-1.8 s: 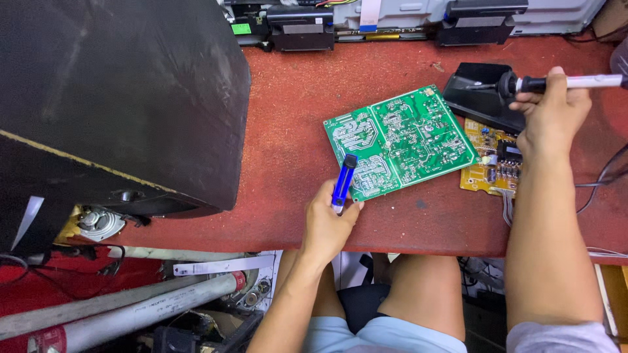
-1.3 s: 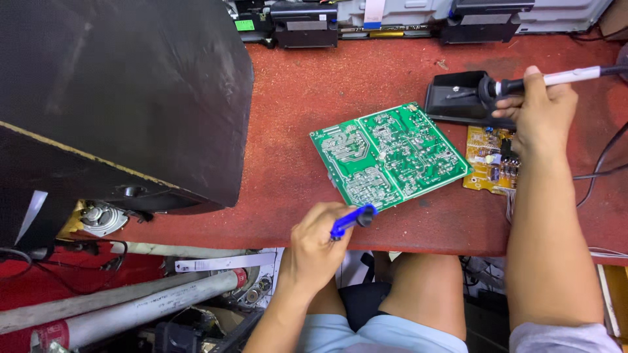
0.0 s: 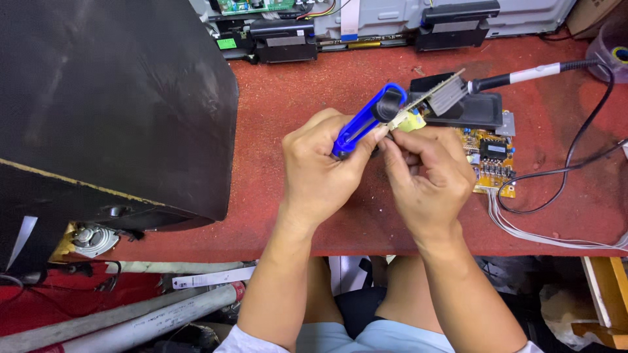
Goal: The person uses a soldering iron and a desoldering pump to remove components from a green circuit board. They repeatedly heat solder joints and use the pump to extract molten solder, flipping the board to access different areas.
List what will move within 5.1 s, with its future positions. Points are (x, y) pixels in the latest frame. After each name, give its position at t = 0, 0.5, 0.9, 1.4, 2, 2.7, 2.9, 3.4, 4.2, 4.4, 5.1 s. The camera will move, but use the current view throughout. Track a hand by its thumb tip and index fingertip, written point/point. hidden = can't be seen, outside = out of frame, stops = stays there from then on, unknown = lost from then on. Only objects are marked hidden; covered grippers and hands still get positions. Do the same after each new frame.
green circuit board: (407, 116) (406, 117) (403, 112) (402, 109) (396, 111) (393, 114) (392, 116) (393, 115) (389, 117) (381, 115) (388, 119)
blue desoldering pump: (344, 146) (347, 153) (348, 156) (353, 157) (348, 164) (348, 172) (351, 178) (352, 180) (343, 178) (342, 177) (347, 184)
left hand: (380, 128)/(366, 144) (373, 138)/(371, 135) (374, 140)/(368, 147) (372, 139)/(369, 145) (367, 145)/(361, 147) (367, 151)/(362, 154) (368, 157)/(365, 159) (369, 159)/(366, 162) (359, 156)/(358, 161) (360, 158)/(357, 160) (363, 163)/(363, 163)
right hand: (387, 138)/(395, 137) (391, 138)/(395, 134) (387, 140)/(396, 136) (390, 142)/(405, 140) (385, 143)/(391, 141) (388, 143)/(390, 141) (389, 147)/(396, 144) (391, 151)/(400, 147) (378, 160)/(384, 152) (390, 147)/(383, 140) (387, 148)/(387, 148)

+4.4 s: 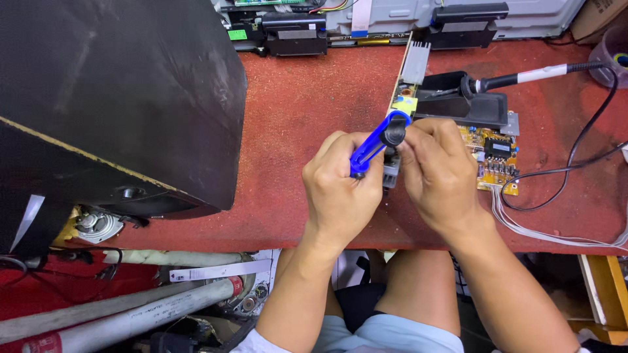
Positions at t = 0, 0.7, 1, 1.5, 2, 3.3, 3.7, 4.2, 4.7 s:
green circuit board: (397, 106) (404, 110) (406, 120) (398, 140) (398, 152) (395, 160) (393, 158) (394, 139) (396, 137)
blue desoldering pump: (359, 165) (364, 171) (359, 187) (355, 211) (358, 222) (351, 242) (347, 233) (350, 222) (351, 220)
left hand: (377, 147)/(375, 148) (380, 151)/(382, 151) (374, 171)/(378, 166) (365, 198)/(368, 191) (374, 200)/(377, 199) (361, 221)/(366, 214) (360, 214)/(363, 206) (366, 198)/(365, 197) (369, 195)/(370, 195)
right hand: (405, 138)/(398, 131) (401, 139)/(402, 139) (400, 164)/(400, 157) (376, 195)/(380, 173) (372, 210)/(383, 181) (384, 213)/(371, 186) (382, 206)/(373, 179) (368, 200)/(387, 183) (378, 193)/(386, 189)

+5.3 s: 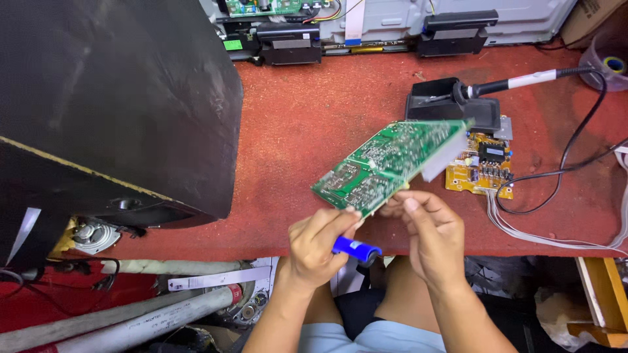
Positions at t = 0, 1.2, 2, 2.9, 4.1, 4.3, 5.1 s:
black and white soldering iron: (502, 84) (502, 84) (531, 145) (412, 151) (400, 154) (400, 154) (409, 156)
blue desoldering pump: (341, 244) (320, 229) (317, 210) (318, 213) (313, 217) (300, 222) (293, 189)
left hand: (355, 223)/(360, 218) (345, 218)/(336, 201) (340, 203)/(336, 189) (341, 207)/(336, 191) (286, 202)/(319, 187) (247, 212)/(313, 228) (271, 173)/(269, 133)
right hand: (409, 200)/(397, 194) (507, 102)/(508, 108) (530, 138)/(542, 142) (431, 150)/(425, 152) (431, 155)/(426, 157) stops

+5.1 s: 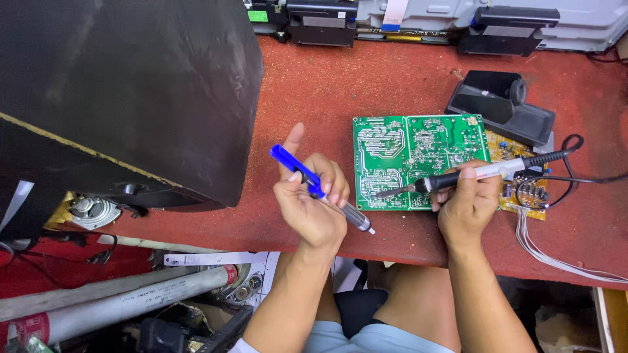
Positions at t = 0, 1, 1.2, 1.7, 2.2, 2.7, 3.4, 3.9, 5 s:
blue desoldering pump: (320, 191) (306, 161) (304, 160) (308, 167) (308, 168) (308, 167) (311, 167) stops
left hand: (298, 171)/(299, 124) (305, 142)/(288, 122) (301, 138)/(275, 111) (290, 151)/(292, 125) (276, 162)/(310, 139) (280, 159)/(310, 140) (284, 159)/(313, 140) (282, 160)/(311, 141) (287, 158)/(317, 140)

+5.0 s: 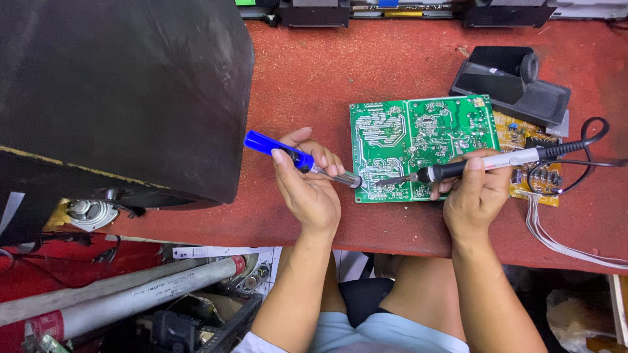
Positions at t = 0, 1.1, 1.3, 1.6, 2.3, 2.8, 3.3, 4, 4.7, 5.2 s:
black and white soldering iron: (477, 165) (475, 163) (475, 163) (474, 175) (476, 187) (477, 178) (475, 194) (470, 206) (476, 187) (476, 175)
right hand: (477, 160)/(468, 158) (477, 158)/(467, 156) (477, 159)/(467, 157) (476, 171)/(466, 165) (473, 183)/(473, 179) (478, 172)/(474, 170) (470, 191)/(471, 185) (467, 206)/(470, 195) (475, 184)/(474, 178) (475, 169)/(471, 169)

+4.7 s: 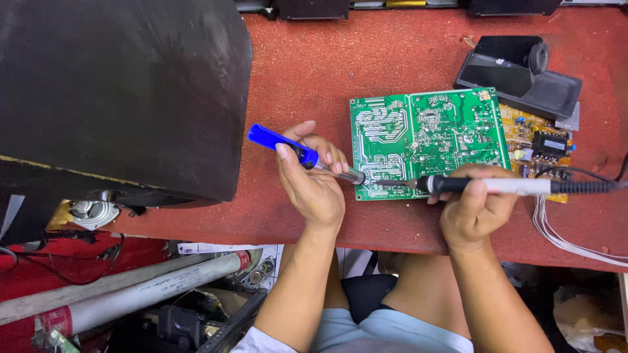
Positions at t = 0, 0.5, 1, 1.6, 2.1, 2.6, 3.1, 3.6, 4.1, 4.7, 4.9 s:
black and white soldering iron: (479, 185) (480, 172) (480, 172) (481, 172) (480, 172) (489, 175) (513, 175) (480, 173) stops
blue desoldering pump: (308, 157) (309, 157) (308, 158) (308, 160) (308, 161) (317, 162) (362, 168) (312, 155) (304, 155) (309, 157) (310, 158)
left hand: (280, 149)/(312, 130) (279, 149)/(312, 128) (312, 152)/(295, 117) (320, 161)/(287, 124) (320, 162)/(287, 125) (327, 163)/(297, 124) (375, 174)/(361, 134) (318, 152)/(292, 116) (310, 153)/(283, 120) (314, 156)/(290, 122) (315, 156)/(291, 122)
right hand: (478, 182)/(477, 175) (479, 166)/(474, 166) (479, 167)/(472, 166) (479, 166)/(473, 166) (479, 167)/(473, 166) (489, 169)/(485, 169) (519, 169)/(509, 169) (478, 169)/(473, 163) stops

